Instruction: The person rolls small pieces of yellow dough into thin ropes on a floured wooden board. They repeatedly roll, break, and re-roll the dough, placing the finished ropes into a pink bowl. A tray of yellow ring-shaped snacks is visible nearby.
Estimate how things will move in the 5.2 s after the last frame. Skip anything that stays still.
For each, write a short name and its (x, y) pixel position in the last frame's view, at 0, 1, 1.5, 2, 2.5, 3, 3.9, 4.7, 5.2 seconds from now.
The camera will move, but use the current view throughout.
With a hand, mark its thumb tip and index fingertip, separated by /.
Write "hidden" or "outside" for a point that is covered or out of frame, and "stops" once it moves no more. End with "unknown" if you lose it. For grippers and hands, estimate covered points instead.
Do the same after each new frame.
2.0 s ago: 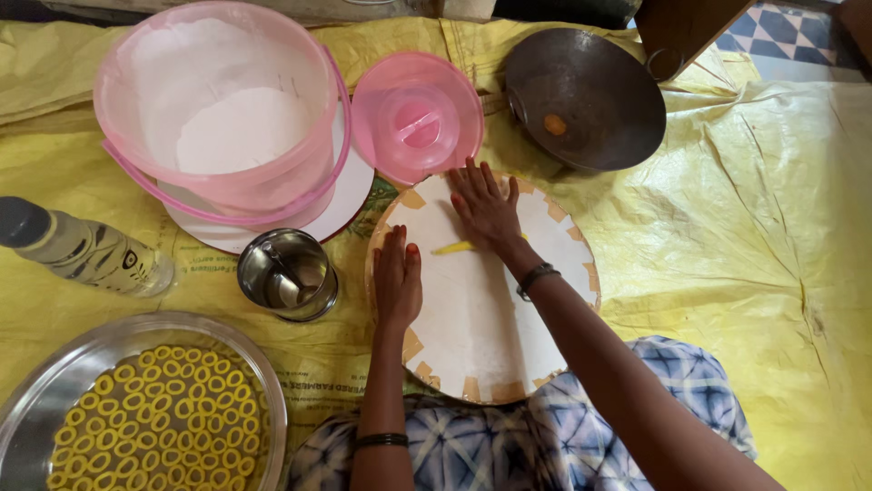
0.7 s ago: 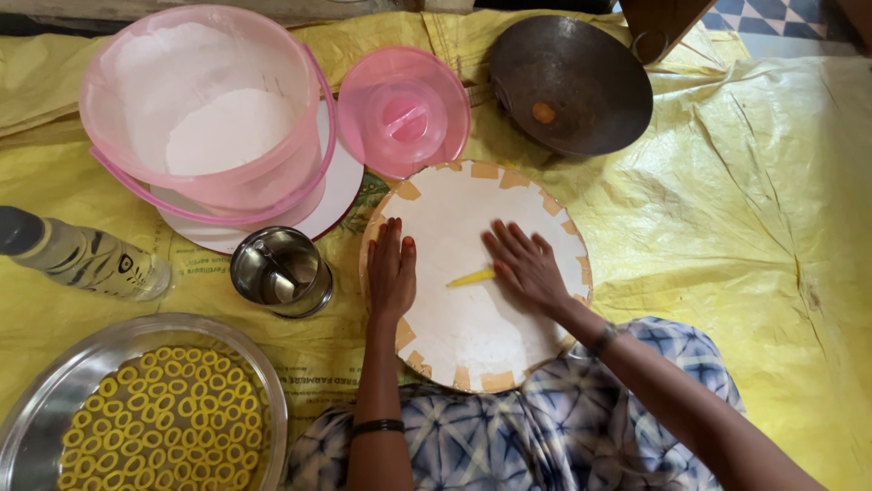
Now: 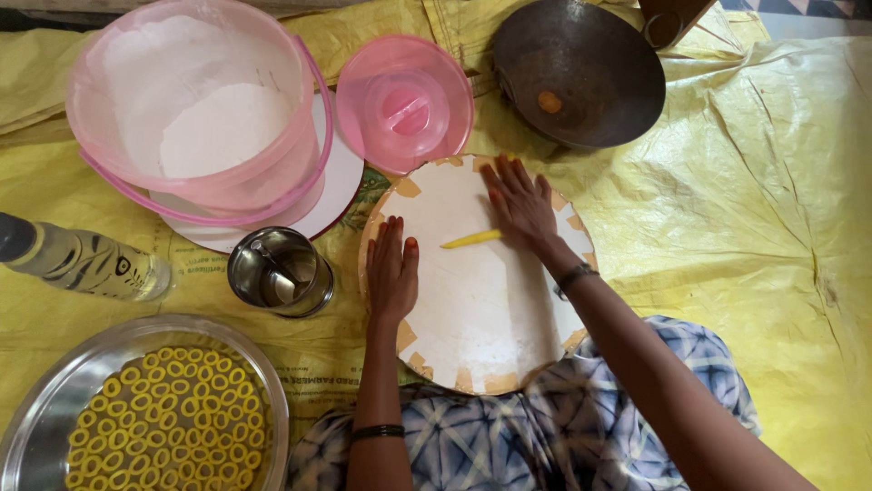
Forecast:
long yellow dough rope: (490, 235) (489, 258) (492, 269) (488, 274) (478, 251) (480, 252) (531, 285) (531, 285) (530, 265)
left hand: (413, 241)/(399, 219) (414, 241)/(401, 220) (414, 240)/(401, 219) (412, 237)/(401, 216) (409, 233)/(399, 214) (420, 241)/(409, 220) (694, 490)/(696, 438) (644, 425)/(590, 345) (527, 279)/(506, 269)
right hand: (492, 195)/(488, 166) (443, 243)/(434, 208) (441, 256)/(439, 218) (431, 277)/(421, 240) (421, 226)/(416, 192) (517, 240)/(516, 213) (636, 251)/(628, 235) (667, 262)/(661, 248) (538, 261)/(532, 250)

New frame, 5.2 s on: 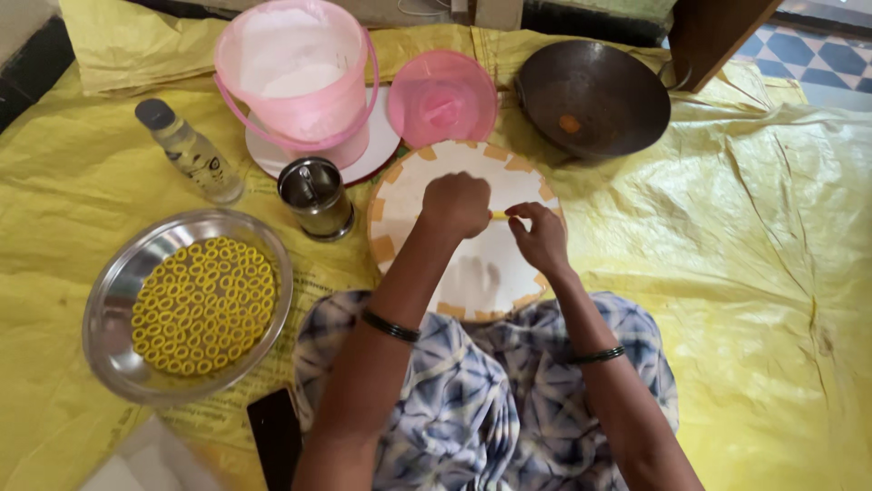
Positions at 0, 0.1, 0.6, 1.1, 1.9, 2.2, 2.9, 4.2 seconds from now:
long yellow dough rope: (496, 214) (495, 217) (482, 214) (484, 205) (487, 196) (458, 195) (452, 200) (494, 212)
short yellow dough piece: hidden hidden hidden hidden hidden (540, 225) (464, 141) (464, 141)
left hand: (485, 216)/(473, 207) (484, 210)/(474, 200) (477, 223)/(478, 206) (485, 209)/(482, 213) (486, 197)/(486, 209) (462, 173)/(472, 189) (443, 176)/(449, 180) (416, 166)/(418, 161)
right hand: (511, 222)/(509, 213) (503, 221)/(502, 210) (488, 223)/(489, 208) (486, 215)/(483, 195) (490, 203)/(492, 195) (532, 189)/(533, 183) (475, 187)/(475, 172) (455, 183)/(472, 159)

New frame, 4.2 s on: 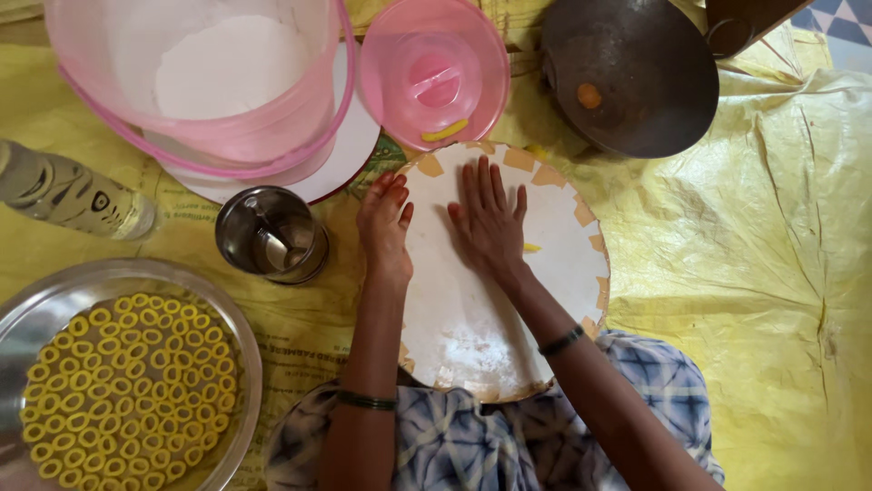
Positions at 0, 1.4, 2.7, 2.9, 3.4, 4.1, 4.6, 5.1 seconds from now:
long yellow dough rope: (512, 248) (502, 236) (484, 262) (485, 282) (467, 226) (473, 216) (481, 284) (487, 217)
right hand: (452, 206)/(469, 167) (441, 199)/(450, 158) (417, 263)/(422, 216) (419, 299)/(423, 250) (456, 176)/(467, 136) (466, 158)/(481, 118) (480, 292)/(488, 244) (482, 165)/(489, 127)

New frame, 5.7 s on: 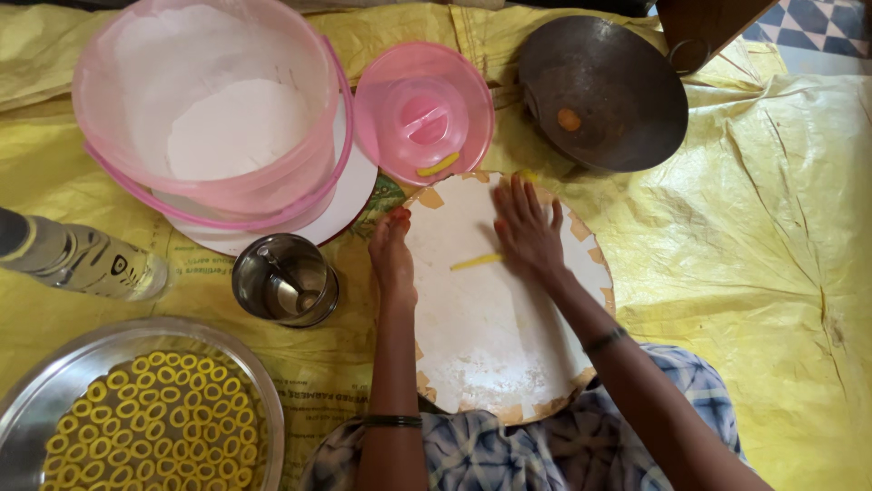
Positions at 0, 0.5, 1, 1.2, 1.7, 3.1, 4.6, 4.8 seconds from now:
long yellow dough rope: (496, 258) (510, 294) (505, 245) (509, 269) (514, 262) (517, 291) (496, 262) (506, 295)
right hand: (497, 223)/(499, 187) (519, 282)/(519, 243) (507, 200)/(513, 168) (516, 238)/(516, 203) (519, 230)/(524, 197) (455, 309)/(450, 267) (500, 221)/(500, 186) (525, 277)/(520, 241)

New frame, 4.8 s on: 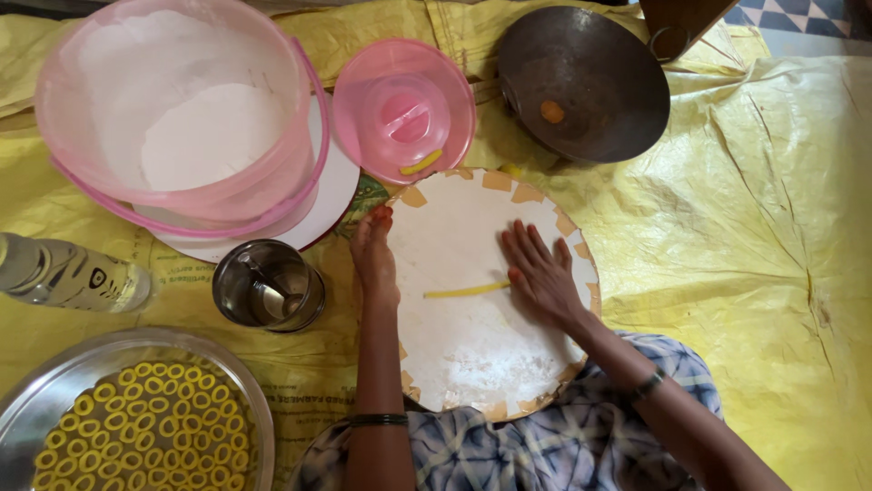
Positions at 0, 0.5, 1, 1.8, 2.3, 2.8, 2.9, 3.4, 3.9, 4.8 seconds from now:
long yellow dough rope: (492, 288) (478, 240) (505, 285) (506, 290) (485, 249) (504, 283) (502, 276) (478, 248) (484, 264) (479, 276)
left hand: (384, 217)/(386, 207) (382, 213)/(383, 204) (386, 211)/(389, 202) (387, 215)/(390, 206) (384, 215)/(387, 206) (387, 213)/(391, 206) (387, 212)/(391, 205) (384, 210)/(389, 201) (381, 208)/(388, 202) (366, 205)/(371, 199)
right hand: (509, 268)/(504, 232) (477, 189)/(478, 156) (521, 271)/(517, 231) (512, 282)/(507, 243) (454, 214)/(455, 175) (450, 314)/(444, 268) (443, 302)/(439, 258) (408, 234)/(407, 193) (417, 266)/(414, 225) (409, 296)/(402, 252)

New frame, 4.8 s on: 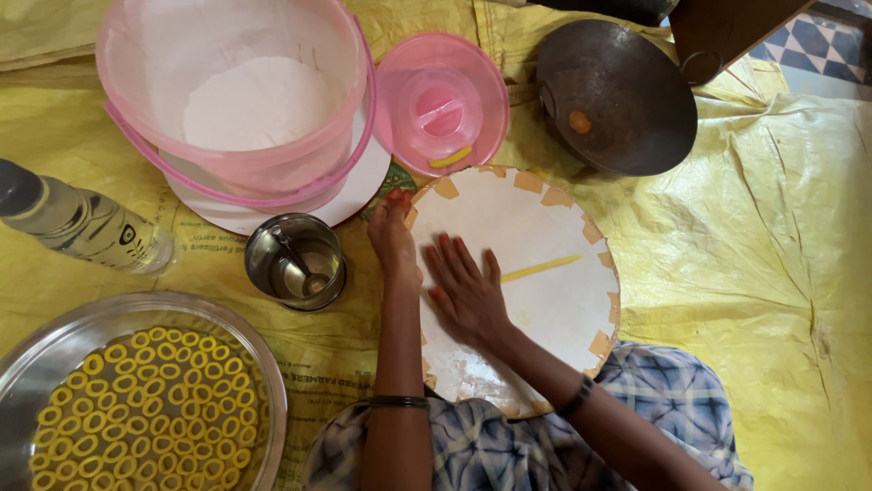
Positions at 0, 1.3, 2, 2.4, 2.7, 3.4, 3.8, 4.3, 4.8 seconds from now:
long yellow dough rope: (505, 277) (488, 233) (492, 245) (493, 256) (502, 278) (495, 289) (486, 251) (500, 268) (496, 254)
left hand: (398, 196)/(402, 191) (388, 196)/(391, 188) (385, 191)/(389, 184) (386, 191)/(390, 183) (385, 191)/(391, 184) (385, 190)/(389, 182) (380, 190)/(381, 181) (383, 191)/(380, 181) (411, 200)/(400, 186)
right hand: (434, 289)/(432, 245) (450, 191)/(449, 154) (449, 221)/(443, 183) (451, 236)/(445, 197) (462, 279)/(454, 239) (449, 299)/(436, 260) (415, 222)/(415, 180) (408, 293)/(405, 249) (570, 239)/(584, 210)

